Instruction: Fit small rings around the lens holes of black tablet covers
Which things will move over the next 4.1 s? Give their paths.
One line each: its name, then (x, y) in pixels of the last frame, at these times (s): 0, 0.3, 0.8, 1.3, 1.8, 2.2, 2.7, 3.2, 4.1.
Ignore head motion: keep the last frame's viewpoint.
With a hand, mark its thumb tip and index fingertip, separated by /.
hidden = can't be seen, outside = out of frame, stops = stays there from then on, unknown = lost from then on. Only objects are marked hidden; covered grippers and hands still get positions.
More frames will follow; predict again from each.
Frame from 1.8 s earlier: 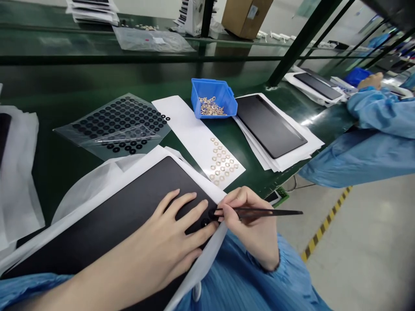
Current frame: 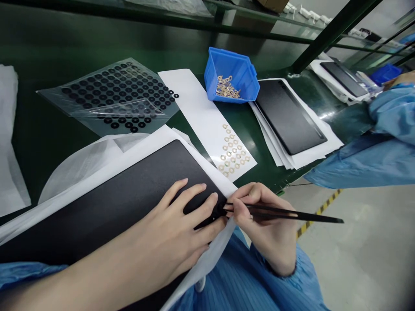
black tweezers: (284, 214) (282, 210) (282, 211) (281, 207) (276, 197) (275, 198) (276, 198) (243, 44) (238, 50)
left hand: (216, 242)/(224, 216) (212, 243)/(219, 225) (213, 242)/(224, 219) (210, 241)/(223, 219) (213, 242)/(228, 218) (213, 242)/(226, 221) (208, 239)/(230, 220) (210, 244)/(228, 224) (193, 233)/(225, 222)
right hand: (234, 198)/(246, 216) (230, 200)/(247, 216) (232, 199)/(243, 213) (228, 198)/(239, 212) (236, 194)/(243, 202) (238, 206)/(235, 204) (255, 207)/(249, 209) (227, 48)/(233, 55) (218, 65)/(218, 64)

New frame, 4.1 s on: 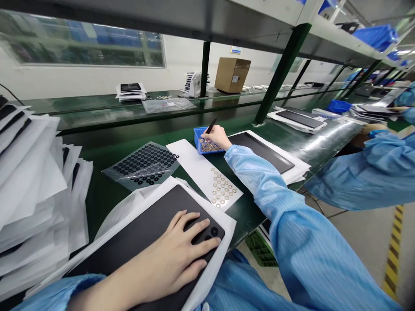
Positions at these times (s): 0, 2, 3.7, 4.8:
black tweezers: (210, 128) (227, 187) hidden (238, 215)
black tablet cover with white sheet: (144, 249) (144, 243) hidden (238, 156)
left hand: (195, 257)/(220, 244) (142, 185)/(133, 181) (192, 217)/(189, 227) (193, 239)/(212, 232)
right hand: (201, 136)/(201, 136) (230, 187)/(213, 215) unknown

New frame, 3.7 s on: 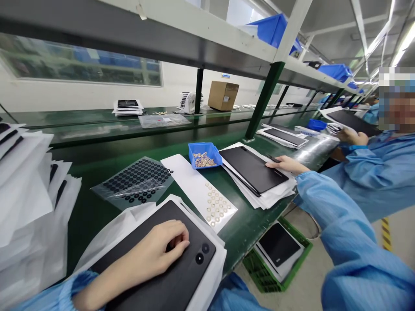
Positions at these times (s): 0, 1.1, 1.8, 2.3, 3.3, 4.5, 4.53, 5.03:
black tweezers: hidden (233, 235) (233, 231) (232, 230) (243, 174) (209, 138) (210, 135) (206, 220)
black tablet cover with white sheet: (156, 263) (156, 263) (156, 263) (156, 263) (156, 263) (156, 263) (156, 263) (136, 300)
left hand: (186, 239)/(182, 250) (187, 265)/(207, 255) (189, 269)/(208, 252) (190, 270)/(208, 251) (189, 272)/(208, 260) (187, 273)/(209, 259) (188, 274)/(210, 260) (160, 210)/(153, 218)

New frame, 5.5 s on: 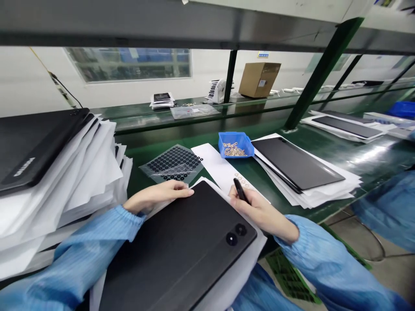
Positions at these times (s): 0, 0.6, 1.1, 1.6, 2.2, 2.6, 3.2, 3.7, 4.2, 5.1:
black tweezers: (241, 192) (241, 214) (296, 169) (327, 144) (284, 238) (281, 234) (280, 233) (277, 230) (276, 226) (288, 157)
black tablet cover with white sheet: (175, 252) (181, 201) (252, 174) (293, 158) stops
left hand: (196, 192)/(186, 199) (172, 151)/(173, 153) (212, 213)/(208, 218) (213, 213)/(212, 222) (224, 250)/(237, 244) (239, 265)/(249, 248) (239, 261)/(248, 245) (238, 263)/(249, 249) (238, 267)/(249, 250) (226, 267)/(248, 254)
right hand: (227, 198)/(235, 205) (248, 206)/(231, 233) unknown

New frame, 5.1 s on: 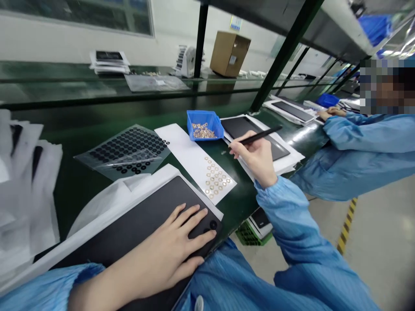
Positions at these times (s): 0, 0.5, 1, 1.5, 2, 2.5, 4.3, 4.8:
black tweezers: (256, 137) (203, 110) (208, 106) (229, 194) (226, 201) (209, 193) outside (411, 128)
black tablet cover with white sheet: (139, 242) (139, 242) (139, 242) (149, 263) (146, 262) (151, 255) (374, 92) (292, 125)
left hand: (195, 255)/(216, 236) (203, 261)/(218, 235) (203, 260)/(216, 233) (167, 191)/(170, 180) (152, 185)/(146, 186) (148, 182)/(140, 186) unknown
right hand: (226, 142)/(233, 146) (194, 115)/(197, 115) (196, 110)/(198, 112) (220, 202)/(222, 212) (214, 204)/(214, 206) (197, 195)/(202, 205) outside unknown

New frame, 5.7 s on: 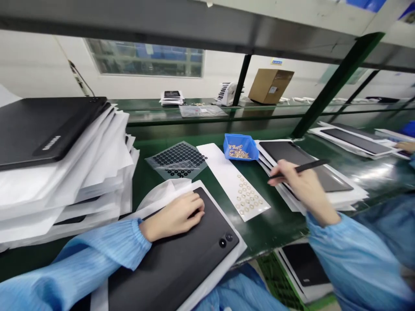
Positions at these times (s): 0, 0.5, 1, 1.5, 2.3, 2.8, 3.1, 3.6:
black tweezers: (300, 168) (264, 181) (260, 180) (270, 181) (267, 172) (252, 179) (256, 178) (262, 226)
left hand: (199, 211)/(197, 217) (237, 206)/(238, 201) (235, 208)/(234, 204) (233, 206)/(235, 203) (234, 204)/(239, 198) (232, 199)/(234, 194) stops
right hand: (278, 157)/(273, 173) (249, 178)/(252, 184) (243, 178)/(249, 186) (250, 177)/(256, 185) (248, 170)/(254, 175) (235, 178)/(244, 183) (239, 175)/(247, 181) (246, 218)/(248, 227)

